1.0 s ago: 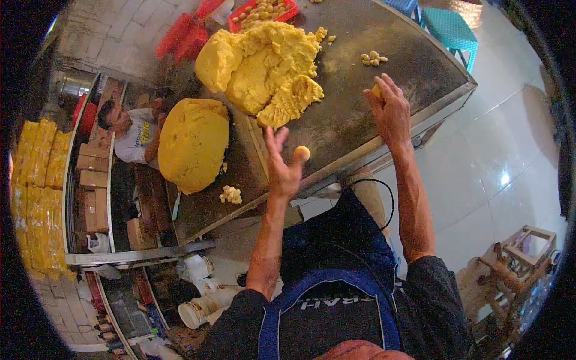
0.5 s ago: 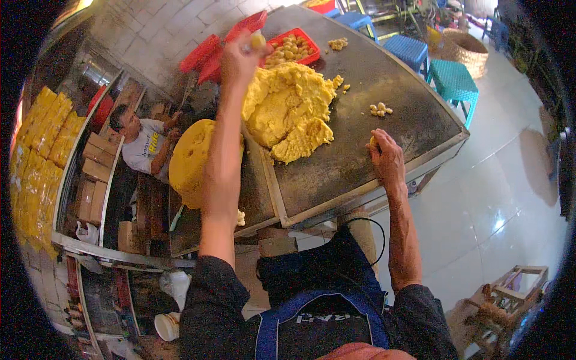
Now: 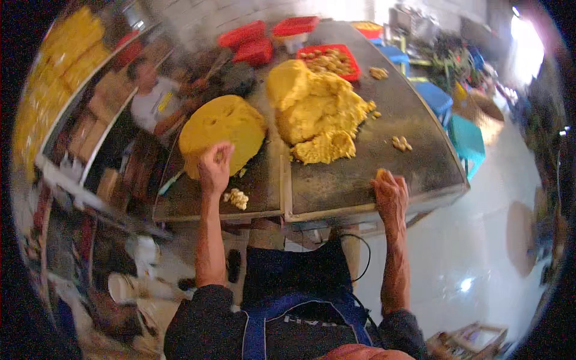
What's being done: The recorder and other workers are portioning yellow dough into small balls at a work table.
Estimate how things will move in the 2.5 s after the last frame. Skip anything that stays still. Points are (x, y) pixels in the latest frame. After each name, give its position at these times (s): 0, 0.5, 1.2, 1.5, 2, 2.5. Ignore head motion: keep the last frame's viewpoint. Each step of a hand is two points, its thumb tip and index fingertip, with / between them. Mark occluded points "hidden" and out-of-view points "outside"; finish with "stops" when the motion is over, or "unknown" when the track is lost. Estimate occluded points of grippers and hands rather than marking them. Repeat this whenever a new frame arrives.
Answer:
left hand: (232, 148)/(228, 144) (233, 202)/(228, 197) (279, 175)/(277, 167) (237, 181)/(238, 178) (249, 180)/(250, 178) (314, 171)/(315, 167)
right hand: (378, 180)/(381, 177) (385, 179)/(385, 177) (395, 170)/(400, 162) (395, 170)/(401, 163) (392, 171)/(398, 164) (390, 171)/(397, 166)

